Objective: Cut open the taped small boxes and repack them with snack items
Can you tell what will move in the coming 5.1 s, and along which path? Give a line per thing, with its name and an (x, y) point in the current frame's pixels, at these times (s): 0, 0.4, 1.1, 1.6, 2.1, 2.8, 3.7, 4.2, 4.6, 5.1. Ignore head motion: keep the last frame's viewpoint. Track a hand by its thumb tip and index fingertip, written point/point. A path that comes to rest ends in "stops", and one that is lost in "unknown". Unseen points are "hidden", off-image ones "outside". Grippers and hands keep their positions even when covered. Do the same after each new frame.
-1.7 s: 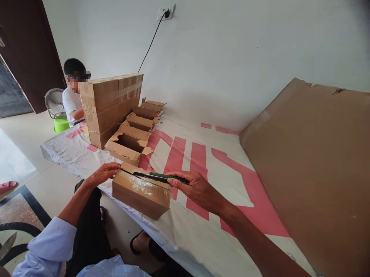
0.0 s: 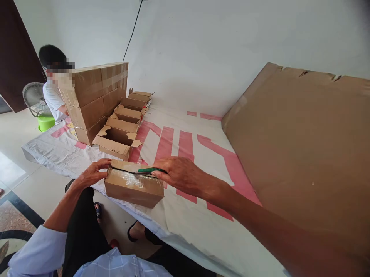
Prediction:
green utility knife: (151, 170) (203, 179) (242, 222) stops
small cardboard box: (134, 185) (134, 182) (136, 179) (138, 184) (139, 185) (151, 189) (151, 190) (151, 191) (151, 193) (153, 189)
yellow snack box: hidden hidden (137, 183) (137, 183) (140, 183) (155, 189) (155, 189) (153, 189) (150, 193) (152, 184)
left hand: (113, 175)/(118, 167) (114, 174)/(119, 164) (116, 194)/(117, 154) (115, 194)/(121, 160) (116, 195)/(124, 159) (126, 202)/(136, 168) (122, 154)/(118, 155) (124, 144)/(119, 143) (123, 156)/(120, 156) (128, 174)/(131, 155)
right hand: (153, 170)/(154, 176) (201, 177)/(198, 182) (151, 199)/(151, 168) (144, 183)/(141, 180) (154, 185)/(152, 187) (173, 192)/(167, 187) (168, 191)/(166, 188) (167, 194)/(162, 190) (160, 198)/(155, 191) (160, 190)/(154, 183)

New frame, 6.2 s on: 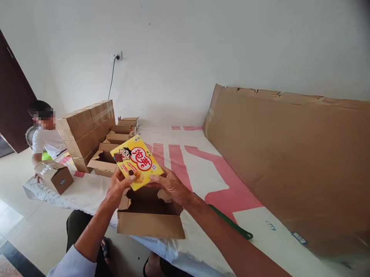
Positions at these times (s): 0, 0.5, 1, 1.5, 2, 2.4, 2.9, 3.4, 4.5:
yellow snack box: (136, 162) (143, 165) (143, 165) (143, 166) (143, 165) (155, 154) (169, 164) (177, 175) (173, 175)
open small cardboard box: (105, 160) (105, 160) (105, 160) (105, 160) (105, 160) (105, 160) (105, 160) (112, 150) (120, 138)
left hand: (132, 173)/(131, 166) (136, 171)/(133, 169) (134, 170)/(136, 170) (135, 172)/(135, 171) (135, 172)/(135, 169) (125, 174)/(125, 172) (120, 175)/(113, 170) (123, 167)/(117, 164) (134, 152)/(133, 150)
right hand: (148, 177)/(143, 168) (155, 161)/(152, 156) (155, 160)/(150, 158) (154, 161)/(149, 159) (156, 162)/(150, 159) (165, 162)/(164, 157) (176, 174)/(178, 164) (184, 184)/(187, 179) (178, 185)/(181, 181)

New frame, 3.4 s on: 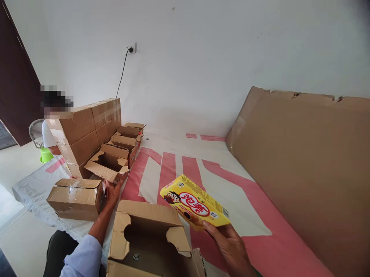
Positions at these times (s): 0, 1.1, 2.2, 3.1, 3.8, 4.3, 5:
green utility knife: outside outside outside outside outside outside (250, 271)
small cardboard box: (150, 245) (150, 245) (120, 166) (120, 172) (116, 160) (112, 163) (112, 163)
yellow snack box: (194, 203) (188, 201) (144, 178) hidden (132, 159) stops
small cardboard box: (76, 199) (76, 199) (76, 199) (76, 199) (76, 199) (76, 199) (99, 203)
open small cardboard box: (109, 163) (122, 148) (125, 144) stops
left hand: (123, 179)/(117, 174) (139, 165)/(137, 162) (102, 169)/(99, 173) (104, 171)/(104, 171) (106, 159)/(105, 159) (97, 164)/(97, 160) (84, 200)/(84, 189)
right hand: (203, 219)/(206, 209) (194, 216)/(196, 208) (143, 184)/(146, 178) unknown

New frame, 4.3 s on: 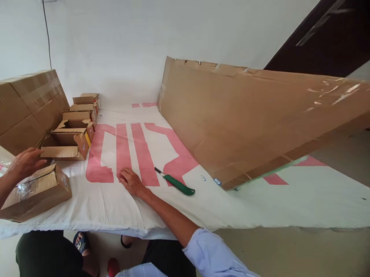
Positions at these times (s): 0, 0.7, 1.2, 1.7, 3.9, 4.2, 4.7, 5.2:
green utility knife: (175, 183) (171, 185) (173, 184) (129, 191) (161, 174) (176, 187) (156, 217) (156, 217)
small cardboard box: (38, 192) (54, 201) (92, 202) (93, 204) hidden (102, 197) (103, 199) (107, 209)
left hand: (47, 159)/(46, 155) (42, 200)/(39, 191) (71, 196)/(72, 188) (76, 199)/(76, 188) unknown
right hand: (122, 177)/(119, 179) (173, 189)/(172, 182) (173, 188)/(173, 185) (131, 188)/(129, 188) (166, 173)/(163, 172) (180, 191)/(176, 183) (120, 198)/(115, 171) (121, 193)/(120, 185)

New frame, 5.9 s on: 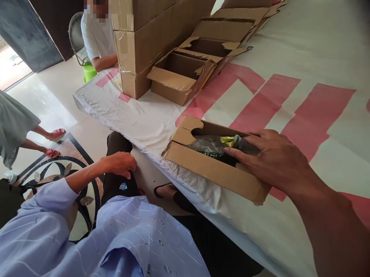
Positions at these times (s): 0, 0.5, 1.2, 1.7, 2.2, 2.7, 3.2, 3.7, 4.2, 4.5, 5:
small cardboard box: (217, 160) (212, 160) (207, 156) (205, 156) (201, 151) (202, 151) (208, 149) (194, 144) stops
green and clear snack bag: (219, 148) (219, 148) (219, 148) (219, 148) (219, 148) (214, 136) (271, 123) (335, 43) (300, 36) (279, 51) (272, 56)
left hand: (128, 178)/(130, 176) (122, 186)/(122, 188) (137, 137)/(138, 141) (154, 117)/(155, 124) (155, 122)/(157, 125) (190, 143)/(189, 126) (191, 143)/(196, 115) (252, 105)/(234, 84) (239, 89)/(248, 69) (225, 99)/(237, 75) (221, 100)/(232, 76)
right hand: (226, 146)/(233, 146) (226, 145)/(231, 146) (223, 142)/(226, 144) (222, 140)/(224, 143) (226, 136)/(222, 137) (233, 127)/(221, 134) (250, 83)/(237, 101) outside (268, 82)/(247, 82) (267, 84)/(243, 84) (264, 85)/(240, 86)

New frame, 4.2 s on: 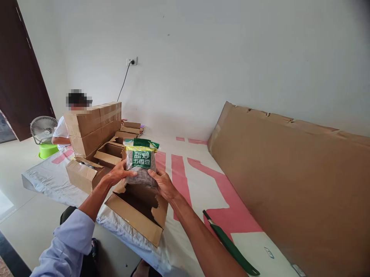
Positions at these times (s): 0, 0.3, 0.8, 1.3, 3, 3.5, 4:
small cardboard box: (110, 155) (110, 155) (110, 155) (110, 155) (113, 155) (121, 148) (121, 148)
green and clear snack bag: (140, 162) (140, 163) (140, 164) (139, 160) (192, 165) (194, 176) (194, 176)
left hand: (138, 175)/(141, 164) (137, 178)/(140, 165) (137, 178)/(138, 165) (136, 174)/(137, 161) (128, 169)/(122, 166) (132, 156)/(129, 154) unknown
right hand: (148, 170)/(144, 168) (149, 171)/(144, 168) (148, 171)/(144, 169) (147, 173)/(143, 168) (191, 182)/(192, 178) (192, 191)/(194, 188) (193, 190)/(194, 190)

